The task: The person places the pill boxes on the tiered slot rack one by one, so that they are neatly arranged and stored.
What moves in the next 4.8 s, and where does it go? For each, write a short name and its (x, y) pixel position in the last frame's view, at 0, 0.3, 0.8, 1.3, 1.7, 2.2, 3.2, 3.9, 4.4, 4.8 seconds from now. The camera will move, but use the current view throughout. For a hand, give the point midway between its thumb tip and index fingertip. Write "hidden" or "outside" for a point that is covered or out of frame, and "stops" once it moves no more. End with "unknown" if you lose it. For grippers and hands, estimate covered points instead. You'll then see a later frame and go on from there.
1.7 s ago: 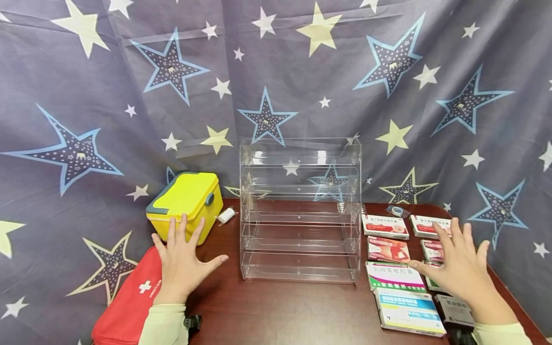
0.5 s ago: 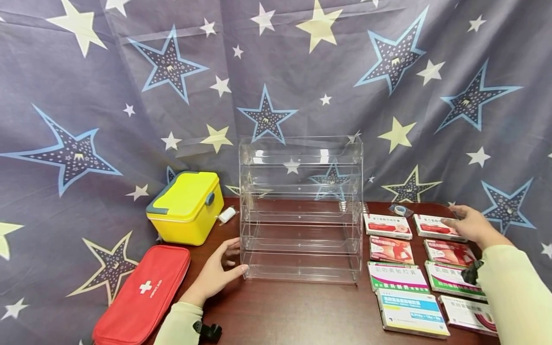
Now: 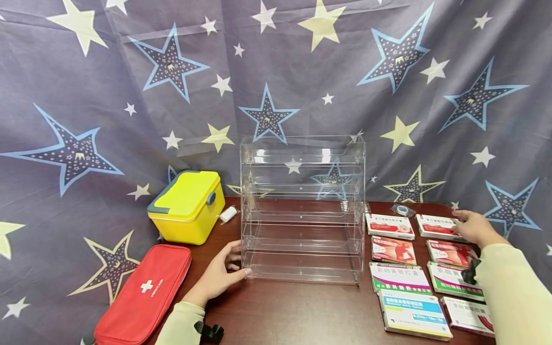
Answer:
white and red pill box: (440, 227) (441, 226) (442, 225) (443, 225) (443, 221) (432, 144) (296, 134) (275, 145) stops

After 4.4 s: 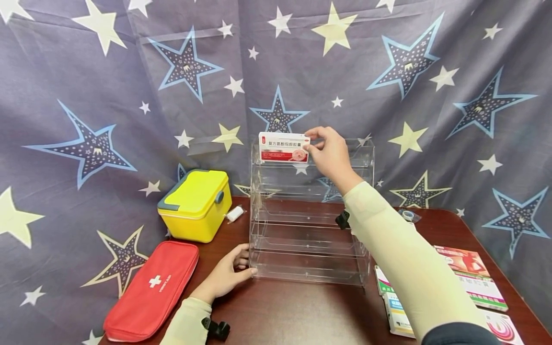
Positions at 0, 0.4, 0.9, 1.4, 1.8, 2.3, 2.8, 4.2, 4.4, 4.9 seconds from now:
white and red pill box: (395, 227) (395, 227) (395, 227) (395, 227) (395, 227) (398, 228) (398, 227) (398, 226) (405, 213) (410, 132)
right hand: (299, 141) (298, 141) (316, 140) (412, 170) (411, 215) (404, 226) (402, 227) (407, 221) (416, 210) (429, 138)

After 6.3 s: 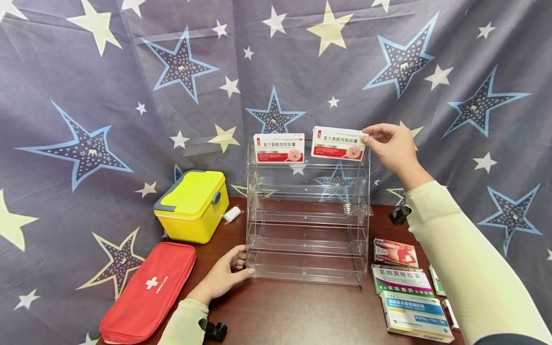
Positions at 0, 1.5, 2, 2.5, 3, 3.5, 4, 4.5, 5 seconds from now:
small red pill box: (446, 256) (446, 256) (446, 256) (446, 256) (456, 257) (458, 256) (459, 255) (457, 256) (453, 246)
right hand: (356, 134) (387, 155) (441, 222) (457, 244) (456, 253) (457, 254) (466, 252) (466, 248) (465, 238)

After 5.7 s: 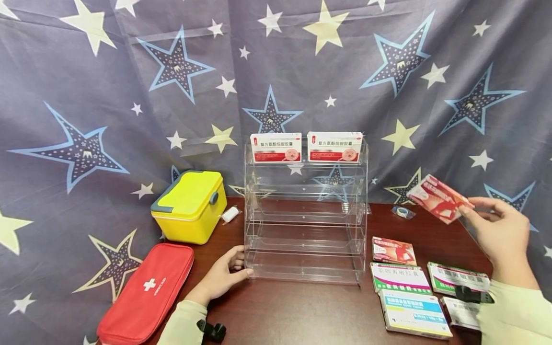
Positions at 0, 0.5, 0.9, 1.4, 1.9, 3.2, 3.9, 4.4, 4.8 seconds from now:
small red pill box: (440, 199) (381, 154) (319, 162) (286, 173) (276, 178) stops
right hand: (458, 203) (401, 155) (334, 159) (298, 166) (286, 170) (340, 170) (397, 211) (396, 233) (399, 237)

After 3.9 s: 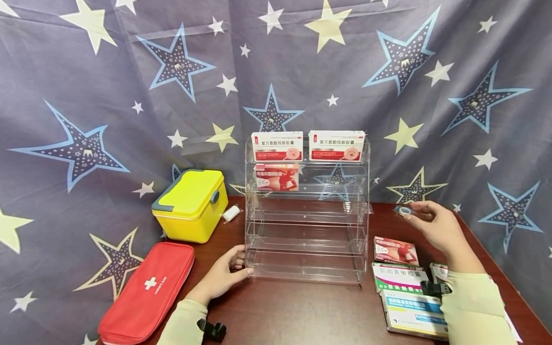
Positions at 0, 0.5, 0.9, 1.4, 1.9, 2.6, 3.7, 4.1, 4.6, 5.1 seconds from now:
small red pill box: (396, 251) (396, 251) (394, 254) (395, 254) (395, 253) (397, 249) (371, 143) (340, 160) (335, 174) (335, 178)
right hand: (400, 211) (399, 233) (401, 237) (401, 245) (401, 249) (405, 242) (390, 147) (356, 157) (349, 167) (349, 169)

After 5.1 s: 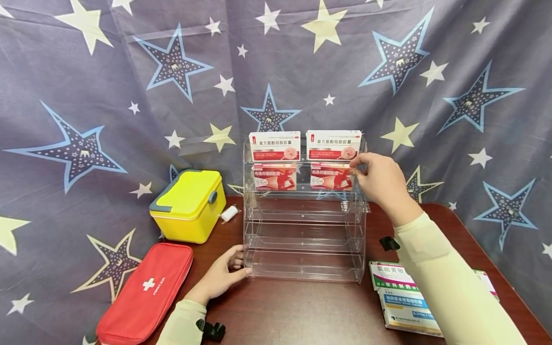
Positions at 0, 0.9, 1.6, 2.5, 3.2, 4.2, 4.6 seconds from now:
green, white and magenta pill box: (485, 284) (485, 284) (485, 284) (460, 281) (460, 280) (453, 265) (458, 245)
right hand: (346, 168) (347, 170) (422, 221) (458, 271) (462, 273) (467, 260) (476, 248)

